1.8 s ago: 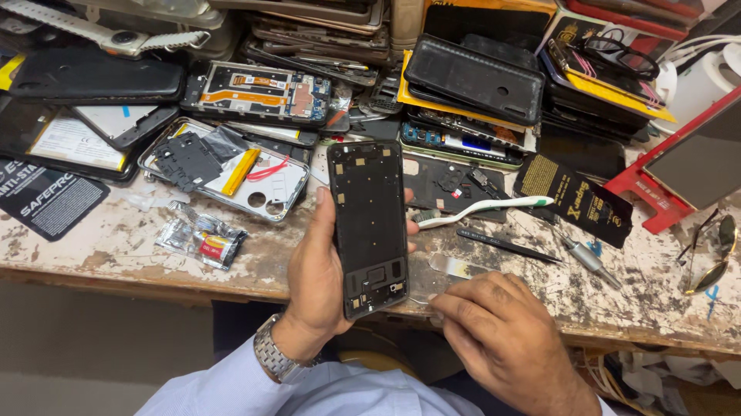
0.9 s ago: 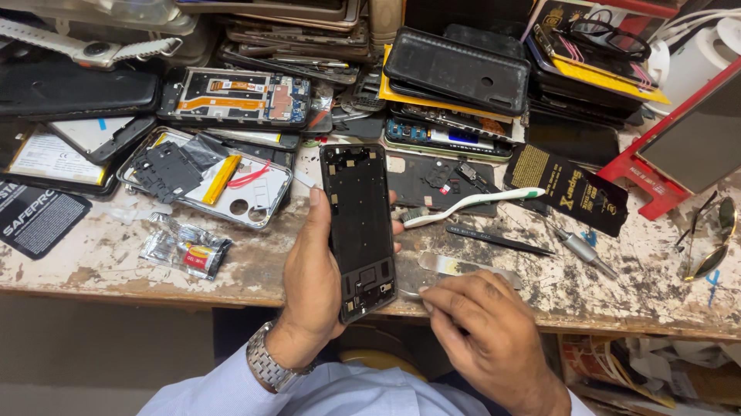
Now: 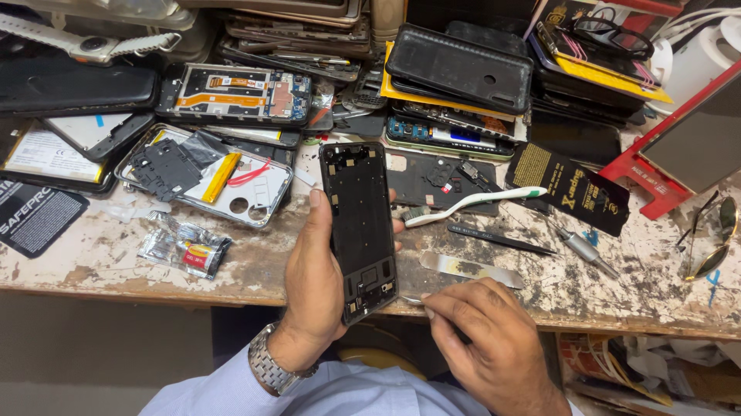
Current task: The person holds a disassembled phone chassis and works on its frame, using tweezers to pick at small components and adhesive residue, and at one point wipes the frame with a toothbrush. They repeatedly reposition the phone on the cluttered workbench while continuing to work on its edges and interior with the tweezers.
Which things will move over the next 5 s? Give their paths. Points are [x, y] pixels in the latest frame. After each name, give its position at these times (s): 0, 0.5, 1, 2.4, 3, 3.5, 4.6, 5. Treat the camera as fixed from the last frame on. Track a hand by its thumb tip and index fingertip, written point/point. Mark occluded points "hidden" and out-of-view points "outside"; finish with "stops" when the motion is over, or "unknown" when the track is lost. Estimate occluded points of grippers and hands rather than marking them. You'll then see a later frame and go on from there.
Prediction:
black phone chassis: [360, 231] [359, 232] [360, 232] [346, 257] [342, 263] [361, 264] [345, 304] [344, 302]
thin silver metal tweezers: [424, 303] [424, 295] [425, 295] [420, 306] [421, 302] [455, 270] [424, 253] [418, 249]
left hand: [308, 195]/[373, 184] [309, 196]/[374, 185] [308, 196]/[374, 187] [295, 278]/[341, 210] [299, 300]/[334, 222] [368, 248]/[378, 216] [355, 276]/[354, 231] [357, 275]/[356, 231]
right hand: [434, 317]/[431, 299] [432, 306]/[432, 289] [434, 308]/[433, 290] [429, 322]/[429, 302] [431, 320]/[431, 299] [458, 283]/[464, 258] [433, 266]/[430, 244] [428, 266]/[423, 242]

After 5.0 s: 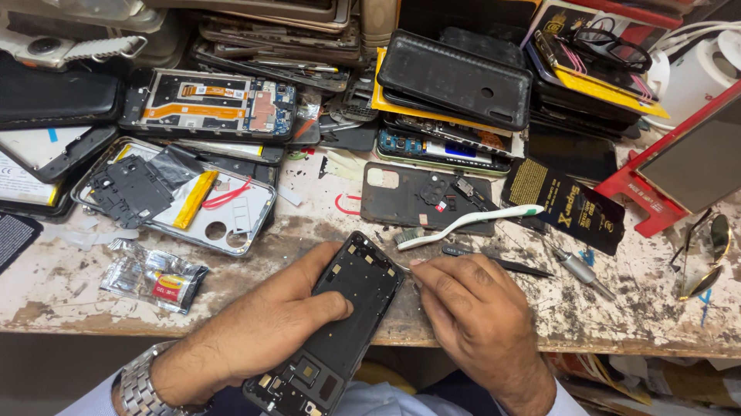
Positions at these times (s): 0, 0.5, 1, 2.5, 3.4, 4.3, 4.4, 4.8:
black phone chassis: [333, 327] [333, 327] [331, 329] [333, 330] [335, 331] [354, 325] [359, 323] [369, 336]
thin silver metal tweezers: [412, 272] [410, 268] [418, 281] [419, 289] [432, 278] [490, 282] stops
left hand: [347, 299]/[346, 247] [345, 302]/[349, 251] [345, 301]/[345, 249] [349, 302]/[354, 249] [344, 307]/[358, 249] [345, 323]/[358, 253] [349, 329]/[362, 258] [354, 345]/[368, 268]
right hand: [422, 289]/[418, 265] [420, 287]/[414, 264] [428, 299]/[422, 274] [431, 308]/[426, 280] [438, 288]/[436, 269] [450, 280]/[446, 248] [449, 287]/[439, 265] [457, 296]/[444, 285]

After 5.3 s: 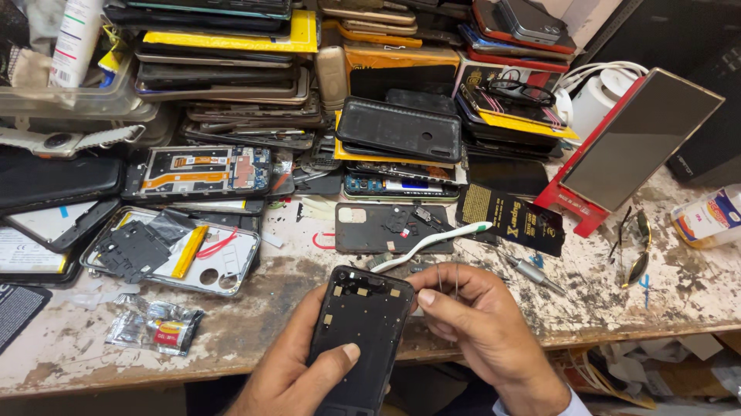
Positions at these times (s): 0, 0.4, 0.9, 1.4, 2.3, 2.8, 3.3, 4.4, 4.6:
black phone chassis: [354, 350] [358, 352] [359, 356] [356, 356] [340, 341] [320, 328] [329, 323] stops
thin silver metal tweezers: [449, 284] [453, 285] [456, 288] [456, 288] [427, 286] [424, 263] [394, 270] [380, 273] [379, 273]
left hand: [346, 354]/[349, 285] [349, 353]/[349, 286] [353, 360]/[344, 294] [348, 364]/[340, 293] [320, 343]/[365, 295] [322, 312]/[313, 259] [328, 308]/[310, 258] [328, 307]/[307, 236] [329, 307]/[307, 238]
right hand: [425, 297]/[411, 287] [425, 298]/[414, 292] [429, 304]/[419, 295] [421, 302]/[414, 290] [386, 302]/[385, 294] [423, 279]/[411, 239] [400, 284]/[394, 265] [387, 291]/[380, 270] [388, 292]/[381, 270]

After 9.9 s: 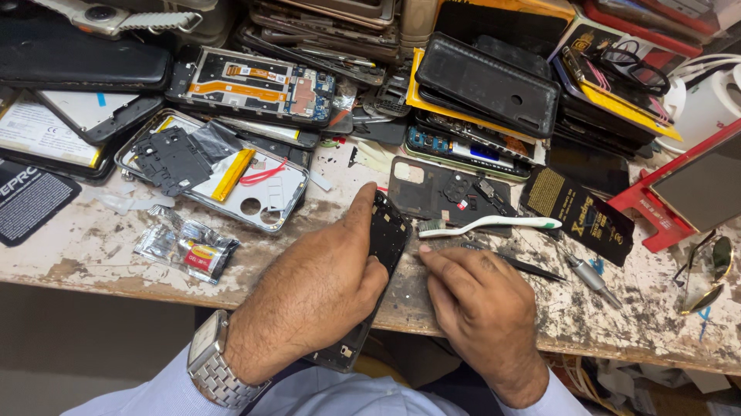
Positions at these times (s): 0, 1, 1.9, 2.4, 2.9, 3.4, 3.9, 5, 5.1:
thin silver metal tweezers: [420, 255] [418, 259] [417, 264] [414, 269] [412, 272] [409, 276] [411, 280] [406, 284] [404, 288]
left hand: [370, 264]/[360, 181] [371, 263]/[359, 181] [370, 263]/[356, 182] [369, 262]/[355, 182] [368, 264]/[356, 182] [370, 261]/[354, 182] [370, 262]/[351, 184] [368, 261]/[345, 184] [368, 262]/[345, 184]
right hand: [429, 275]/[425, 253] [426, 281]/[422, 258] [425, 283]/[420, 259] [422, 289]/[418, 265] [422, 293]/[417, 268] [420, 296]/[414, 273] [421, 298]/[418, 278] [418, 304]/[411, 283] [415, 308]/[408, 286]

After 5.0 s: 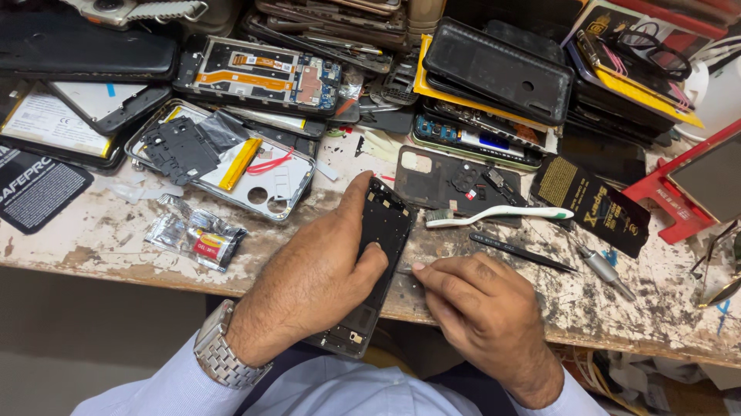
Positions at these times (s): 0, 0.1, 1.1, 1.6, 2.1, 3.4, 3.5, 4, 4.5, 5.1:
black phone chassis: [373, 267] [373, 267] [373, 267] [373, 268] [372, 269] [370, 271] [369, 271] [370, 271] [368, 255] [373, 251]
thin silver metal tweezers: [415, 273] [413, 277] [417, 266] [420, 261] [418, 266] [434, 246] [428, 253] [433, 241] [433, 250] [421, 258]
left hand: [376, 250]/[353, 172] [376, 250]/[353, 173] [377, 250]/[357, 172] [377, 250]/[358, 174] [376, 252]/[357, 176] [376, 254]/[359, 174] [374, 255]/[359, 173] [375, 254]/[357, 177] [375, 237]/[344, 158] [379, 230]/[345, 158]
right hand: [426, 292]/[419, 271] [424, 296]/[417, 275] [428, 284]/[423, 263] [430, 281]/[425, 262] [429, 283]/[423, 261] [441, 264]/[438, 244] [436, 269]/[431, 248] [443, 258]/[439, 240] [440, 266]/[438, 243] [429, 274]/[424, 254]

